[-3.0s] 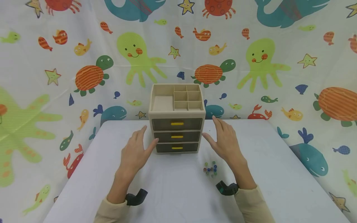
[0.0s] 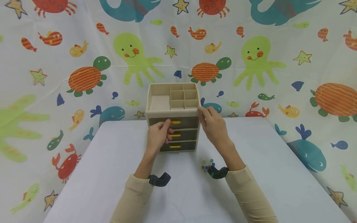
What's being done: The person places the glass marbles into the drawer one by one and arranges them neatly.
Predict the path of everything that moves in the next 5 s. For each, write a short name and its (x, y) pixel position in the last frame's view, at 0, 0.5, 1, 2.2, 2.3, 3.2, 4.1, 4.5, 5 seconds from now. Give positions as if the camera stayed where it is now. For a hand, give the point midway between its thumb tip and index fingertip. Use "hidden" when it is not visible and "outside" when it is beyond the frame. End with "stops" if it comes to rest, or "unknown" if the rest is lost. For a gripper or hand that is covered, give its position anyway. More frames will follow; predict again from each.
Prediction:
translucent gray drawer with yellow handle: (175, 123) (174, 123) (173, 122) (173, 128) stops
left hand: (168, 124) (168, 124) (167, 124) (166, 132) (166, 133) (167, 136) (167, 141) (158, 133) (143, 115)

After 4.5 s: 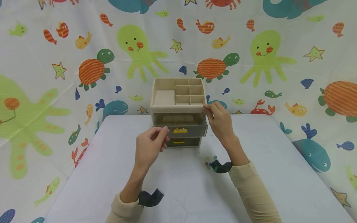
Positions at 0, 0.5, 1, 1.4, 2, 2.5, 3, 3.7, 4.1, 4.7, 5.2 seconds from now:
left hand: (165, 131) (150, 112) (147, 106) (150, 106) (151, 106) (149, 108) stops
right hand: (201, 108) (201, 109) (201, 109) (201, 109) (202, 110) (211, 118) (215, 130) (211, 144) (212, 149) (212, 156) (211, 157)

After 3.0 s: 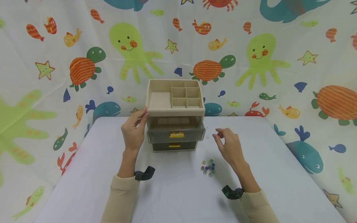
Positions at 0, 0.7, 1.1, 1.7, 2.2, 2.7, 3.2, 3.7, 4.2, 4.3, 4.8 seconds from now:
greenish glass marble: (211, 161) (211, 161) (211, 161) (211, 161) (211, 160) (211, 160) (211, 160) (212, 156) (212, 154) stops
right hand: (212, 134) (208, 147) (209, 153) (209, 159) (208, 160) (208, 161) (208, 159) (209, 158) (209, 156) stops

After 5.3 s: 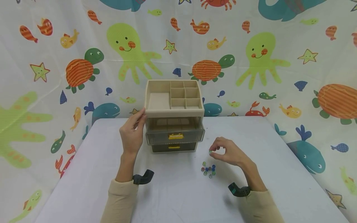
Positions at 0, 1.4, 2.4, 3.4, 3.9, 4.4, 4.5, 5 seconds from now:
greenish glass marble: (210, 152) (203, 127) hidden hidden hidden hidden hidden hidden
right hand: (207, 154) (201, 129) (203, 128) (207, 133) (209, 140) (206, 147) (205, 149) (203, 151)

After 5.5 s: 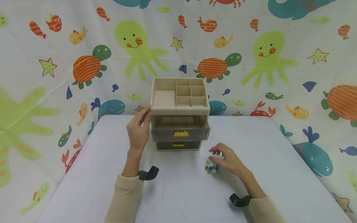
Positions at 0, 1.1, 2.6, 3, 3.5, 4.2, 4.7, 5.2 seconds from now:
yellow-green glass marble: (208, 162) (208, 162) (208, 162) (209, 161) (210, 158) (212, 154) (213, 153) (213, 151)

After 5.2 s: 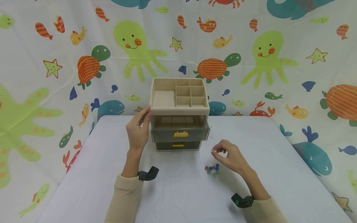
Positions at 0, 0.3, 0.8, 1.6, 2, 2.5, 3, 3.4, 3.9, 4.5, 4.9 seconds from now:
yellow-green glass marble: (213, 151) (213, 151) (213, 150) (212, 145) (208, 138) (207, 128) (204, 124) hidden hidden hidden hidden
right hand: (210, 153) (210, 152) (210, 152) (209, 148) (206, 140) (205, 129) (202, 125) (203, 124) (208, 124) (214, 129) (215, 134)

